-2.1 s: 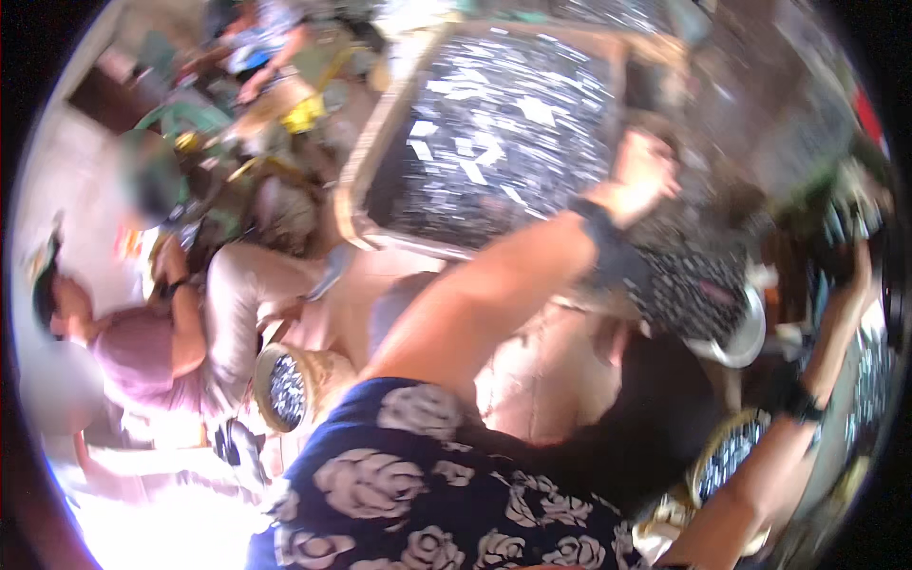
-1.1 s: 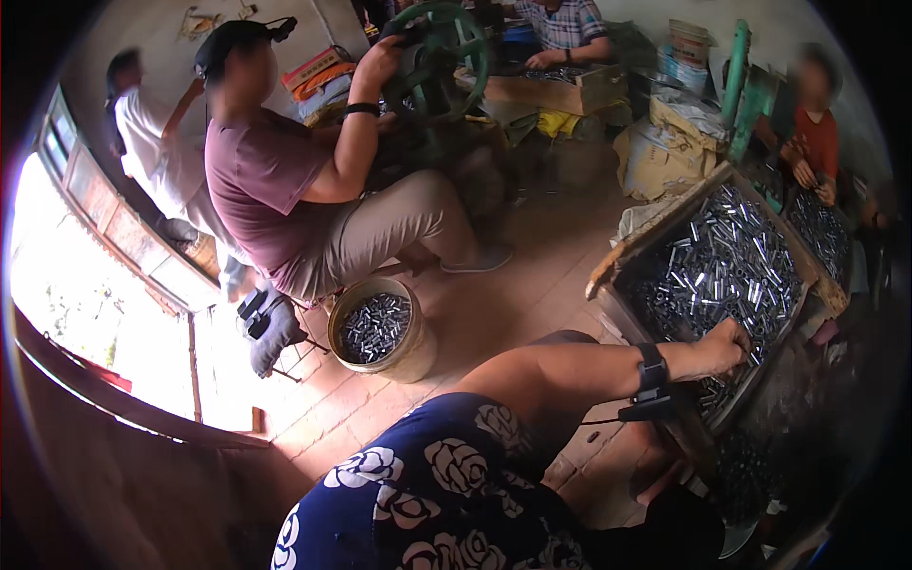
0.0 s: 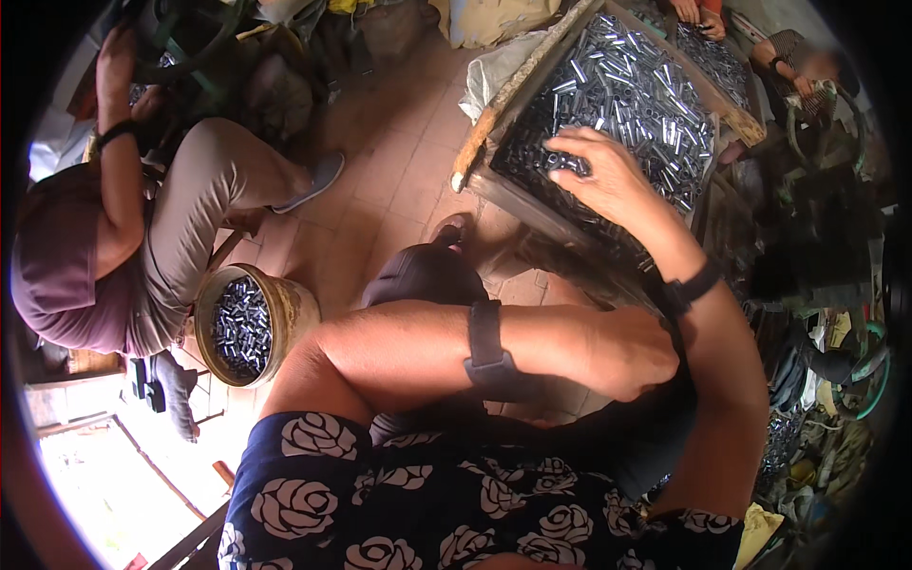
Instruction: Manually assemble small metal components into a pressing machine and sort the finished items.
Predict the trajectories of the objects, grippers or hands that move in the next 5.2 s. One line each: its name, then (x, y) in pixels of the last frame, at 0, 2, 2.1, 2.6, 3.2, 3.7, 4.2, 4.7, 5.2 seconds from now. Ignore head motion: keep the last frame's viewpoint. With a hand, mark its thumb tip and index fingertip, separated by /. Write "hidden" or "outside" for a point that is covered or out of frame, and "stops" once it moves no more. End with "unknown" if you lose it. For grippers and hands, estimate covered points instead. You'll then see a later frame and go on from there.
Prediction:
small shiny metal sleeve: hidden (638, 165) (652, 174) (775, 275) (715, 225) (670, 227) (681, 234) (671, 236) (673, 237)
left hand: (635, 382)/(635, 370) (623, 351)/(625, 347) (618, 345)/(624, 340) (634, 211)/(632, 203) (629, 219)/(633, 204) (666, 222)/(668, 218) (680, 235)/(678, 233) (671, 234)/(667, 224) (670, 210)/(669, 208)
right hand: (563, 174)/(558, 145) (644, 178)/(642, 161) (657, 187)/(656, 169) (778, 290)/(783, 265) (720, 239)/(720, 216) (673, 240)/(677, 215) (682, 245)/(689, 220) (676, 251)/(685, 226) (684, 250)/(682, 234)

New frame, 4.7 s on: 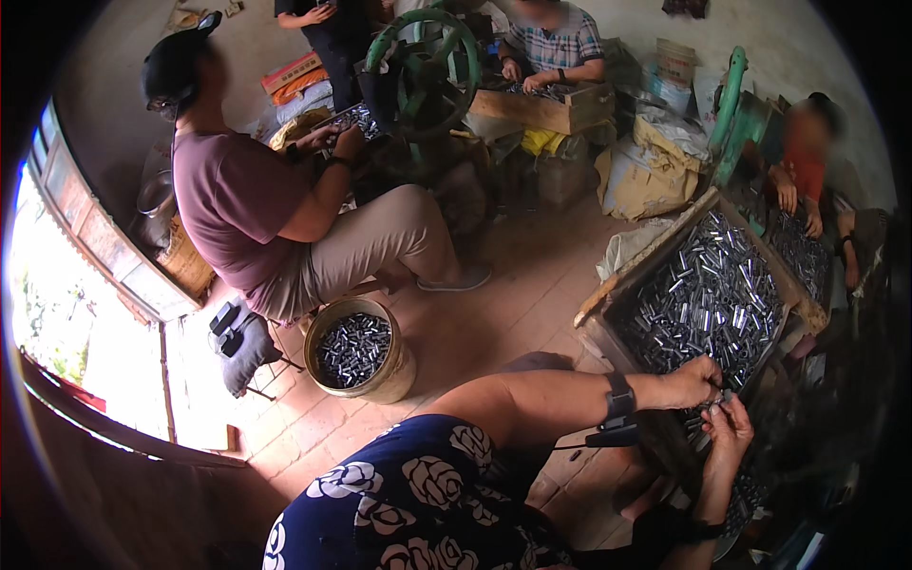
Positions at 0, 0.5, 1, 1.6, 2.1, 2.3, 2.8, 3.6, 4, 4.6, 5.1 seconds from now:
small shiny metal sleeve: hidden hidden hidden hidden hidden hidden hidden (693, 403) (712, 402) (724, 389) (719, 395)
left hand: (716, 395)/(716, 388) (718, 372)/(719, 373) (722, 385)/(721, 387) (725, 388)/(725, 388) (730, 401)/(729, 403) (729, 381)/(725, 386) (712, 329)/(703, 345) (674, 386)/(680, 380) (702, 383)/(706, 380) (720, 394)/(724, 385) (717, 395)/(718, 392)
right hand: (717, 409)/(730, 392) (722, 408)/(725, 397) (722, 411)/(726, 402) (727, 409)/(729, 401) (732, 412)/(733, 403) (733, 405)/(731, 399) (698, 411)/(704, 394) (696, 413)/(702, 400) (719, 404)/(725, 398) (726, 402)/(731, 394) (713, 407)/(727, 392)

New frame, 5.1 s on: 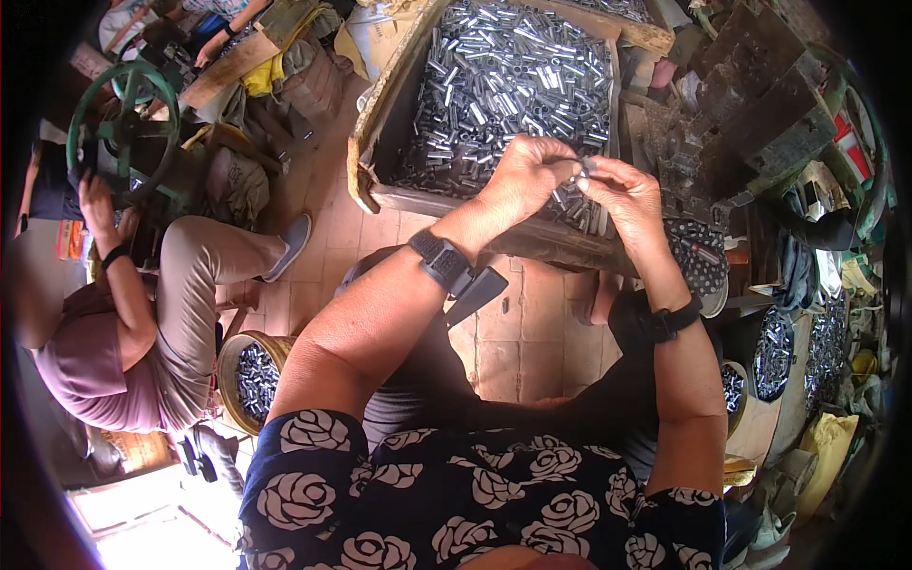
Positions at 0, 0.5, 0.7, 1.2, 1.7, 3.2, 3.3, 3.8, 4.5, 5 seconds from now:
green press handwheel with black grip: (859, 160) (859, 160) (859, 160) (859, 160) (859, 160) (859, 160) (863, 166) (860, 165) (860, 189) (854, 197)
small shiny metal sleeve: (581, 170) (592, 171) (589, 165) (588, 165) (595, 171) (591, 165) (606, 172) (642, 152) (661, 136) (654, 140)
left hand: (577, 172)/(577, 167) (569, 164)/(572, 157) (567, 164)/(572, 158) (571, 167)/(576, 156) (584, 172)/(588, 166) (580, 160)/(588, 158) (589, 168)/(595, 164) (628, 147)/(631, 143) (653, 137)/(653, 130) (648, 140)/(646, 139)
right hand: (584, 186)/(590, 160) (607, 166)/(607, 154) (609, 164)/(610, 157) (610, 172)/(613, 167) (616, 176)/(615, 170) (839, 253)/(863, 251) (828, 240)/(850, 241) (816, 211)/(821, 208) (845, 194)/(841, 196) (834, 205)/(830, 207)

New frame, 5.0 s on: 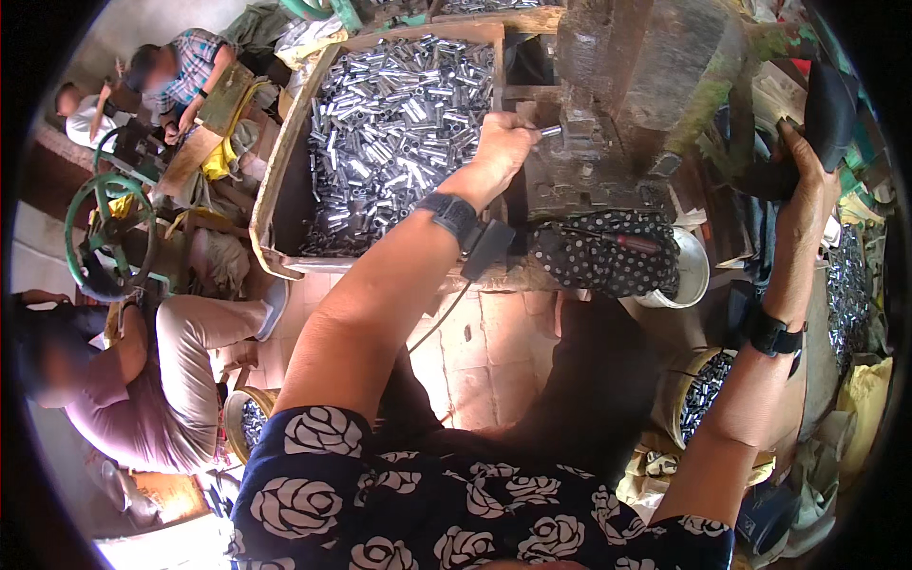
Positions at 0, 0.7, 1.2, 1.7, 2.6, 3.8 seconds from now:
green press handwheel with black grip: (805, 100) (805, 91) (794, 95) (806, 96) (788, 80) (468, 57)
left hand: (542, 134)/(541, 133) (527, 129)/(530, 122) (552, 125)/(554, 116) (535, 130)/(537, 128) (399, 208)/(396, 200) (407, 213)/(413, 204)
right hand: (789, 127)/(788, 132) (801, 99)/(793, 97) (790, 118)/(792, 124) (777, 130)/(776, 134) (747, 145)/(752, 141) (451, 203)/(437, 187)

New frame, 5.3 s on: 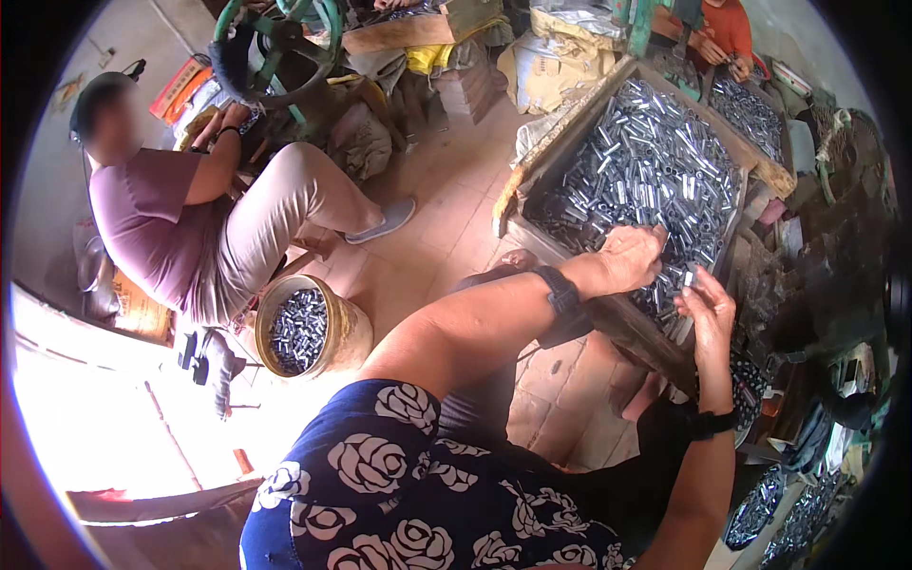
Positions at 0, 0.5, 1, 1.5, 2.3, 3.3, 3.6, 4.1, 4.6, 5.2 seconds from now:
small shiny metal sleeve: (688, 279) (689, 267) (687, 272) (681, 271) (686, 268) (690, 271) (693, 279) (685, 300) (688, 294) (691, 287)
left hand: (654, 255)/(649, 241) (676, 249)/(678, 248) (686, 277)/(687, 276) (678, 255)/(676, 250) (676, 254)/(678, 252) (682, 261)/(685, 257) (681, 275)/(686, 274) (683, 303)/(687, 297) (679, 308)/(691, 297) (687, 288)/(691, 286)
right hand: (686, 286)/(693, 264) (687, 281)/(693, 256) (683, 289)/(689, 264) (689, 290)/(691, 271) (702, 276)/(701, 263) (705, 274)/(702, 263) (707, 277)/(700, 267) (697, 291)/(686, 279) (696, 294)/(684, 284) (703, 282)/(693, 271)

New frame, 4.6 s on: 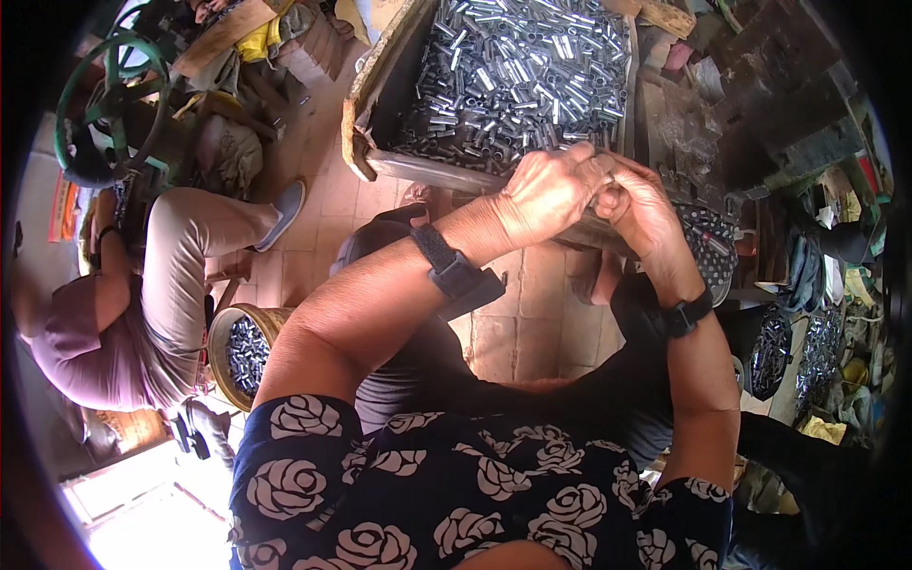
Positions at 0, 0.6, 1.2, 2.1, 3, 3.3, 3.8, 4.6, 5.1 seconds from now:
small shiny metal sleeve: (603, 163) (604, 154) (573, 115) hidden hidden hidden hidden hidden hidden
small shiny metal sleeve: hidden hidden hidden (560, 144) (588, 136) (588, 137) (594, 147) (607, 156) (613, 150)
left hand: (597, 182)/(607, 165) (597, 157)/(601, 154) (562, 105)/(561, 118) (534, 136)/(525, 130) (560, 120)/(567, 115) (570, 126)/(575, 120) (572, 144)/(581, 141) (604, 157)/(604, 157) (603, 146)/(611, 142)
right hand: (614, 160)/(595, 153) (616, 144)/(601, 137) (612, 135)/(601, 133) (568, 156)/(568, 143) (602, 148)/(598, 134) (605, 147)/(600, 134) (614, 151)/(611, 139) (622, 158)/(616, 148) (637, 152)/(633, 141)

